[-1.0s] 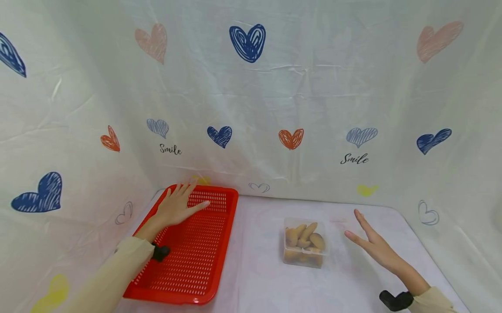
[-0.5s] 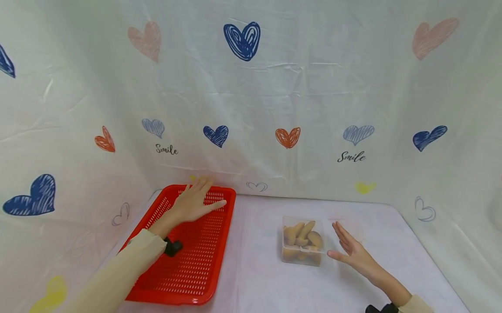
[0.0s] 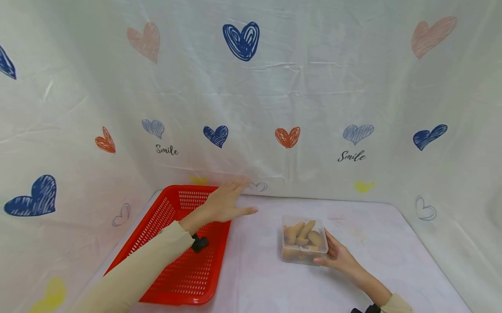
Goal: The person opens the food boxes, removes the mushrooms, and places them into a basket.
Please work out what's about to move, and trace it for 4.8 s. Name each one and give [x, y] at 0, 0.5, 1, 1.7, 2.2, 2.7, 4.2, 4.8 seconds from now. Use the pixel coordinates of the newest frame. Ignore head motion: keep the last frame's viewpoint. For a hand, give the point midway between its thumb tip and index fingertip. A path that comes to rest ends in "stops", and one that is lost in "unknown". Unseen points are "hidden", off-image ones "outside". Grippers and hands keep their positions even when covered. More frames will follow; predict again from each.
clear plastic hinged box lid: [304, 233] [304, 233] [304, 233] [305, 235] [305, 234] [304, 234] [303, 215] [303, 205]
left hand: [251, 196] [288, 216] [309, 236] [315, 246] [312, 245] [316, 249] [313, 218] [304, 198]

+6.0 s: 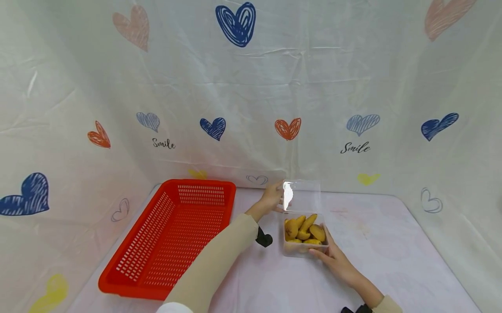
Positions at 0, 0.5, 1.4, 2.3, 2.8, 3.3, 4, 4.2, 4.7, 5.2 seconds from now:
yellow-brown mushroom: [294, 226] [294, 226] [294, 226] [294, 226] [294, 226] [295, 225] [296, 221] [295, 218] [282, 205] [251, 190]
left hand: [283, 185] [281, 195] [283, 193] [296, 217] [296, 228] [296, 231] [296, 226] [294, 222] [280, 209] [247, 194]

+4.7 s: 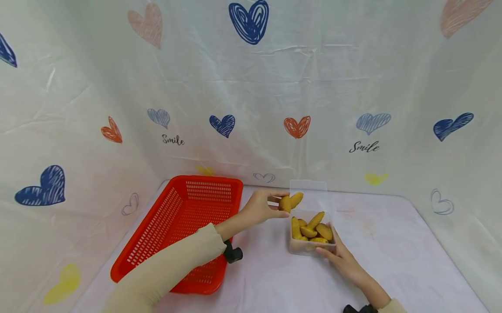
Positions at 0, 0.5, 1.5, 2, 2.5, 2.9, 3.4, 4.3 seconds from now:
yellow-brown mushroom: [290, 203] [259, 187] [214, 195] [218, 211] [222, 219] stops
left hand: [288, 206] [256, 191] [209, 201] [212, 215] [217, 207] [231, 189] [274, 190] [314, 222]

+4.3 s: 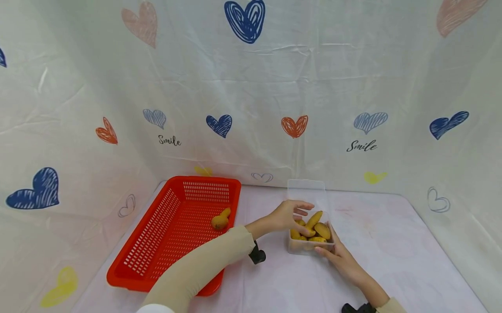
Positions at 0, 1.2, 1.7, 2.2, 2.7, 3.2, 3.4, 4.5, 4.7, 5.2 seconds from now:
yellow-brown mushroom: [312, 223] [313, 222] [313, 221] [311, 213] [294, 199] [262, 187] [247, 184] [209, 205] [207, 208] [205, 210]
left hand: [312, 222] [314, 227] [313, 225] [312, 217] [293, 202] [259, 189] [243, 186] [205, 206] [204, 210] [202, 211]

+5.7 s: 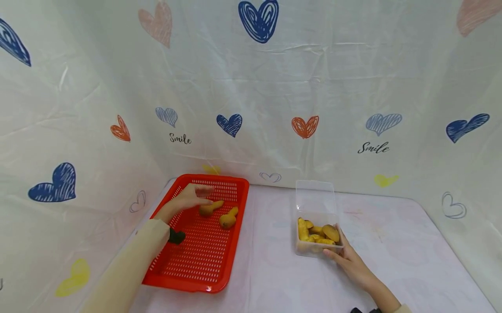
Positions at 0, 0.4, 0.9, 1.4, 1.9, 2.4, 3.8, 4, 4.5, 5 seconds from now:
yellow-brown mushroom: [331, 232] [331, 232] [331, 232] [331, 232] [331, 232] [331, 233] [329, 227] [328, 224] [308, 208] [268, 201]
left hand: [210, 196] [234, 187] [278, 193] [319, 215] [331, 229] [334, 233] [334, 225] [331, 219] [307, 202] [266, 193]

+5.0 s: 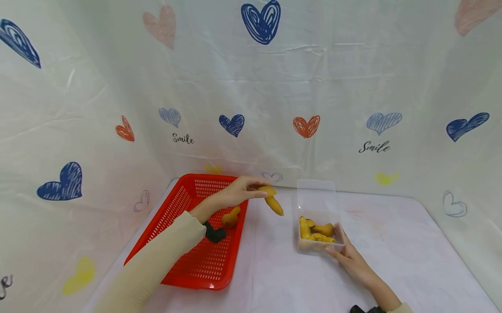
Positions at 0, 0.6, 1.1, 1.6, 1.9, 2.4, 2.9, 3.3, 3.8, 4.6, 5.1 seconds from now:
yellow-brown mushroom: [271, 199] [229, 199] [217, 216] [215, 225] [215, 227] [215, 230] [216, 236] stops
left hand: [268, 192] [222, 192] [211, 210] [211, 219] [210, 223] [211, 222] [224, 201] [258, 193] [299, 203] [330, 233] [330, 244]

